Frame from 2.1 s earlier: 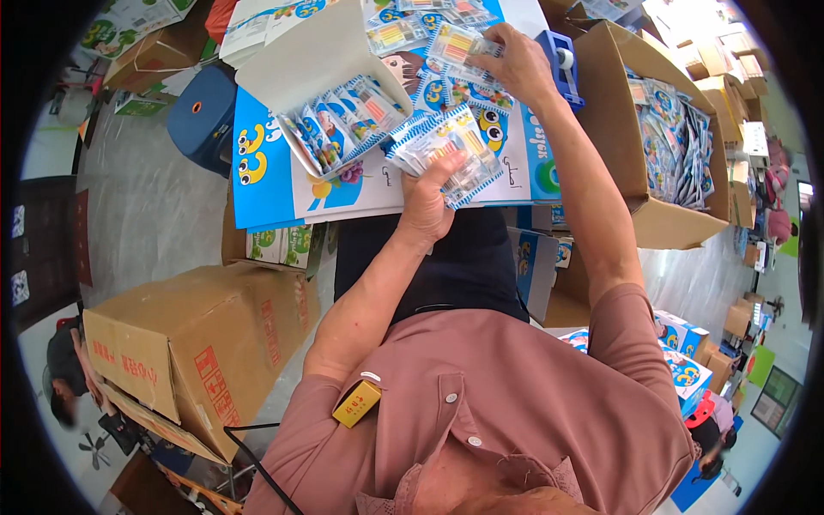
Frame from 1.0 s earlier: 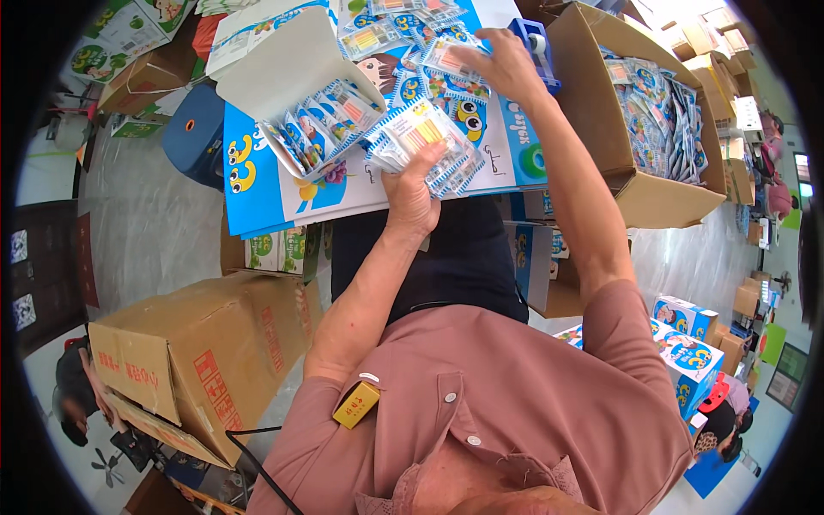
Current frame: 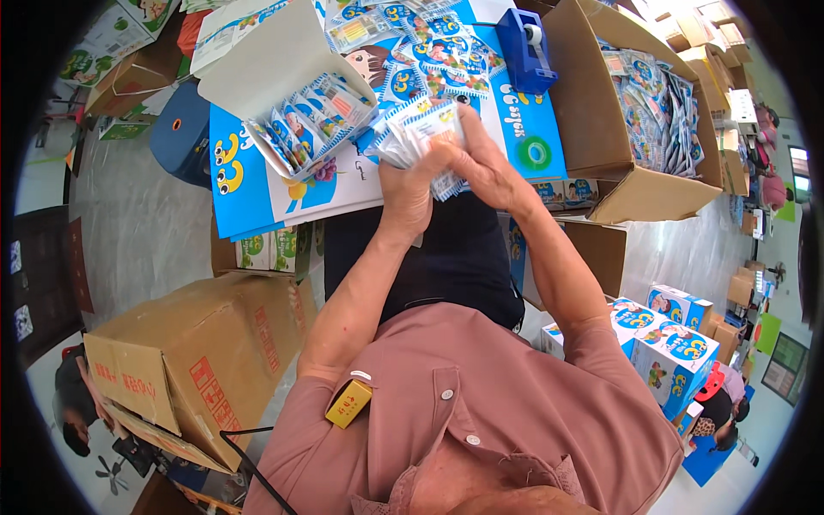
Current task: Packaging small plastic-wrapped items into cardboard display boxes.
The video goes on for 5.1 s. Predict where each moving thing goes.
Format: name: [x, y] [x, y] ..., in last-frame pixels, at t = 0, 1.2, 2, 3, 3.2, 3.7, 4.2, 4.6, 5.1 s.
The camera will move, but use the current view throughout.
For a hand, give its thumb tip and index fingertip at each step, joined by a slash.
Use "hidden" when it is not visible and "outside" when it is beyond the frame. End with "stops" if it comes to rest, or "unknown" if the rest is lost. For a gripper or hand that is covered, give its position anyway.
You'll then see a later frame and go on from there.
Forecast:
stack of blue plastic-wrapped candy packets: [420, 136] [435, 109] [445, 106] [448, 140] [454, 125] [440, 120] [417, 91] [288, 98] [311, 91]
left hand: [441, 147]/[429, 121] [467, 128]/[456, 101] [457, 129]/[421, 93] [467, 185]/[422, 111] [472, 178]/[421, 98] [471, 172]/[424, 94] [457, 149]/[341, 55] [333, 102]/[256, 68] [336, 104]/[272, 83]
right hand: [439, 143]/[432, 110] [480, 133]/[475, 111] [471, 128]/[482, 115] [481, 117]/[463, 92] [490, 110]/[477, 78] [478, 111]/[455, 85] [409, 140]/[386, 98] [349, 52]/[359, 35] [345, 101]/[355, 92]

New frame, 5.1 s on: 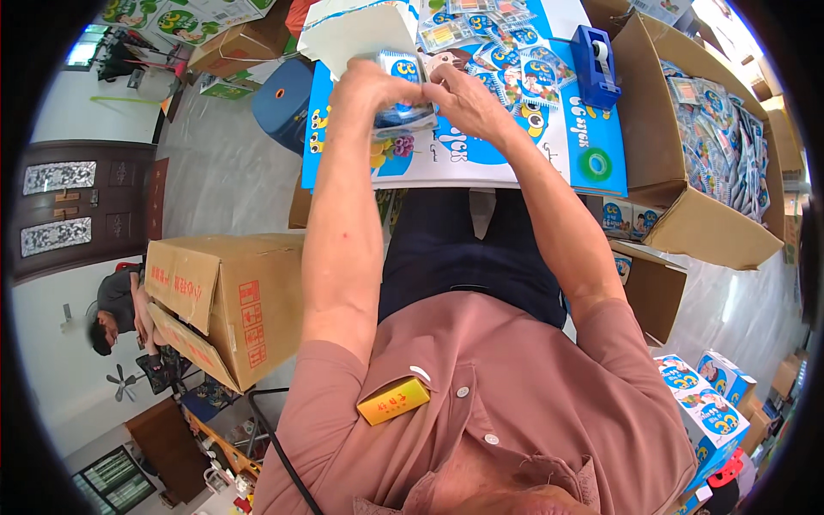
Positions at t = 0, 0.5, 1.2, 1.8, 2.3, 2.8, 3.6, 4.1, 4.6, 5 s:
white and blue cardboard display box: [390, 85] [387, 86] [378, 93] [385, 90] [385, 91] [387, 92] [390, 105] [395, 115] [392, 119] [389, 113]
stack of blue plastic-wrapped candy packets: [399, 80] [396, 80] [385, 87] [379, 95] [379, 95] [379, 95] hidden hidden hidden hidden
left hand: [420, 94]/[367, 69] [414, 92]/[383, 57] [400, 114]/[396, 84] [332, 83]/[341, 74] [354, 83]/[360, 76] [355, 87]/[359, 74] [360, 111]/[369, 98] [391, 147]/[393, 121] [399, 157]/[412, 138] [402, 154]/[402, 131]
right hand: [426, 92]/[437, 86] [417, 84]/[402, 59] [424, 116]/[409, 96] [450, 59]/[450, 60] [430, 68]/[441, 57] [436, 69]/[423, 60] [420, 102]/[408, 85] [440, 144]/[405, 123] [442, 145]/[408, 138] [436, 139]/[407, 129]

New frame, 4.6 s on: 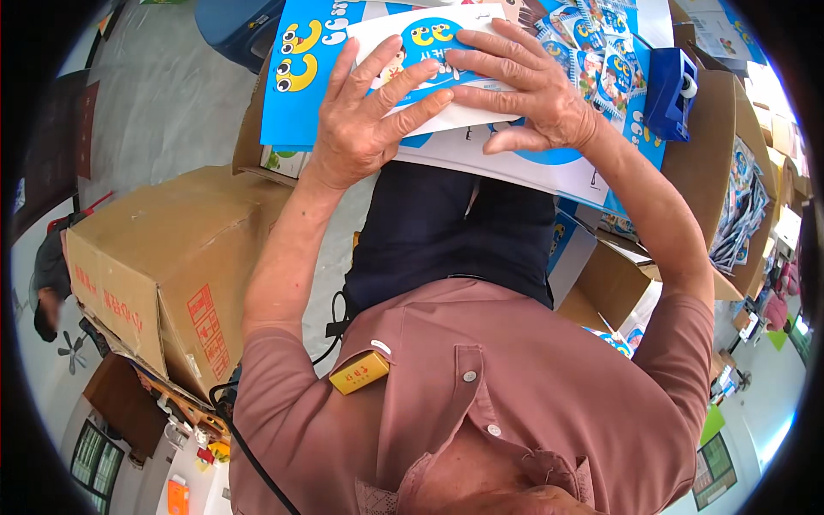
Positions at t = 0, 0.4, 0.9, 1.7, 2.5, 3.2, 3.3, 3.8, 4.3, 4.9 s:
white and blue cardboard display box: [429, 64] [428, 55] [423, 52] [429, 62] [448, 39] [449, 38] [450, 37] [452, 43] [459, 54] [457, 48]
left hand: [415, 113]/[450, 100] [425, 115]/[442, 89] [426, 109]/[436, 82] [422, 126]/[436, 94] [433, 105]/[443, 89] [435, 97]/[447, 82] [434, 98]/[446, 82] [446, 100]/[457, 84] [456, 99]/[441, 50] [465, 108]/[476, 84]
right hand: [481, 114]/[447, 100] [475, 104]/[449, 87] [485, 96]/[455, 69] [480, 113]/[458, 84] [678, 130]/[693, 128] [685, 145]/[674, 136] [683, 149]/[672, 139] [660, 139]/[647, 133] [492, 102]/[474, 107] [476, 104]/[461, 107]

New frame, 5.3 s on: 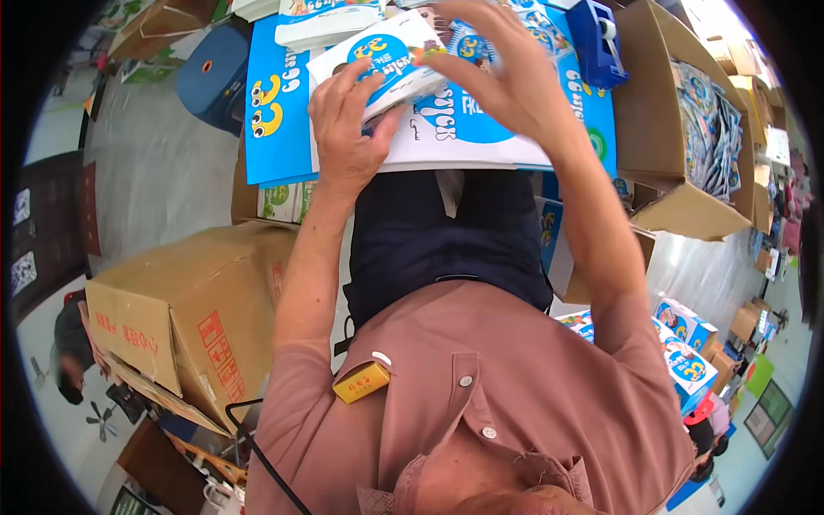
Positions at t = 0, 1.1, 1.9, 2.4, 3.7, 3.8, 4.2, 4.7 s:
white and blue cardboard display box: [380, 64] [591, 281] [575, 255] [566, 256] [561, 258] [563, 253] [548, 252] hidden
left hand: [400, 109]/[388, 77] [585, 280]/[608, 226] [547, 273]/[565, 264] [548, 275]/[563, 265] [548, 277]/[559, 265] [548, 274]/[559, 261] [546, 279]/[556, 266] [577, 282]/[587, 264]
right hand: [425, 60]/[431, 6] [594, 310]/[593, 257] [573, 248]/[568, 258] [559, 257]/[563, 258] [541, 254]/[560, 259] [547, 247]/[569, 252] [534, 251]/[553, 248] [586, 235]/[580, 244]

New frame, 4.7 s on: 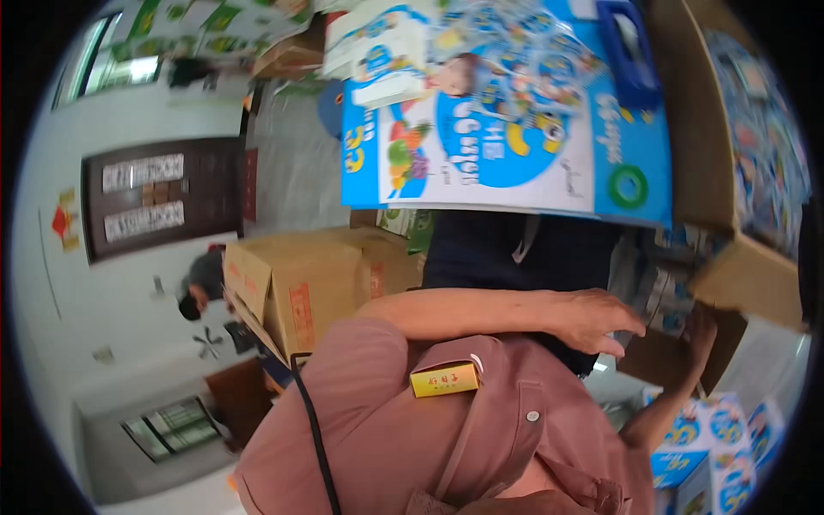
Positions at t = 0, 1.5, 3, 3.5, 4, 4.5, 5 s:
white and blue cardboard display box: hidden [332, 23] [475, 120] [480, 137] [470, 145] [423, 170] [391, 128]
left hand: [623, 365]/[648, 350] [295, 48]/[279, 60] [458, 129]/[451, 102] [464, 135]/[447, 102] [443, 130]/[448, 114] [408, 233]/[381, 171] [415, 178]/[380, 138]
right hand: [710, 327]/[702, 336] outside [496, 99]/[498, 63] [499, 114]/[501, 79] [496, 81]/[507, 55] [471, 227]/[490, 147] [570, 107]/[571, 41]

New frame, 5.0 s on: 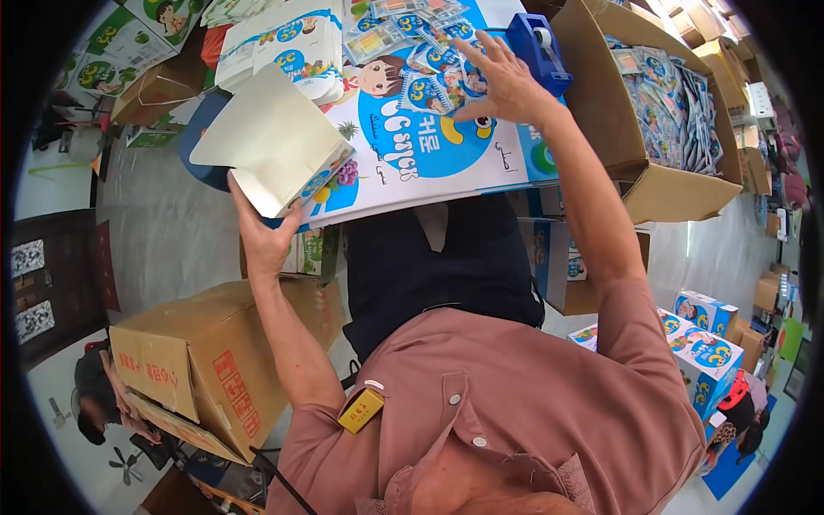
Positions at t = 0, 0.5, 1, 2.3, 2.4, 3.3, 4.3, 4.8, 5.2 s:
small bunch of plastic-wrapped candy packets: [471, 75] [503, 69] [454, 137] [410, 149] [413, 151] [423, 143] [416, 144] [424, 156] [418, 154]
left hand: [297, 207]/[245, 169] [441, 131]/[440, 127] [433, 136]/[434, 131] [399, 138]/[413, 130] [404, 135]/[419, 129] [420, 138]/[424, 123] [404, 141]/[408, 123] [425, 142]/[420, 125] [410, 144]/[420, 129]
right hand: [452, 101]/[456, 44] [501, 80]/[491, 62] [468, 119]/[458, 104] [486, 88]/[490, 63] [497, 85]/[499, 64] [446, 130]/[450, 121] [438, 111]/[444, 103] [420, 64]/[409, 44] [406, 21]/[392, 5]

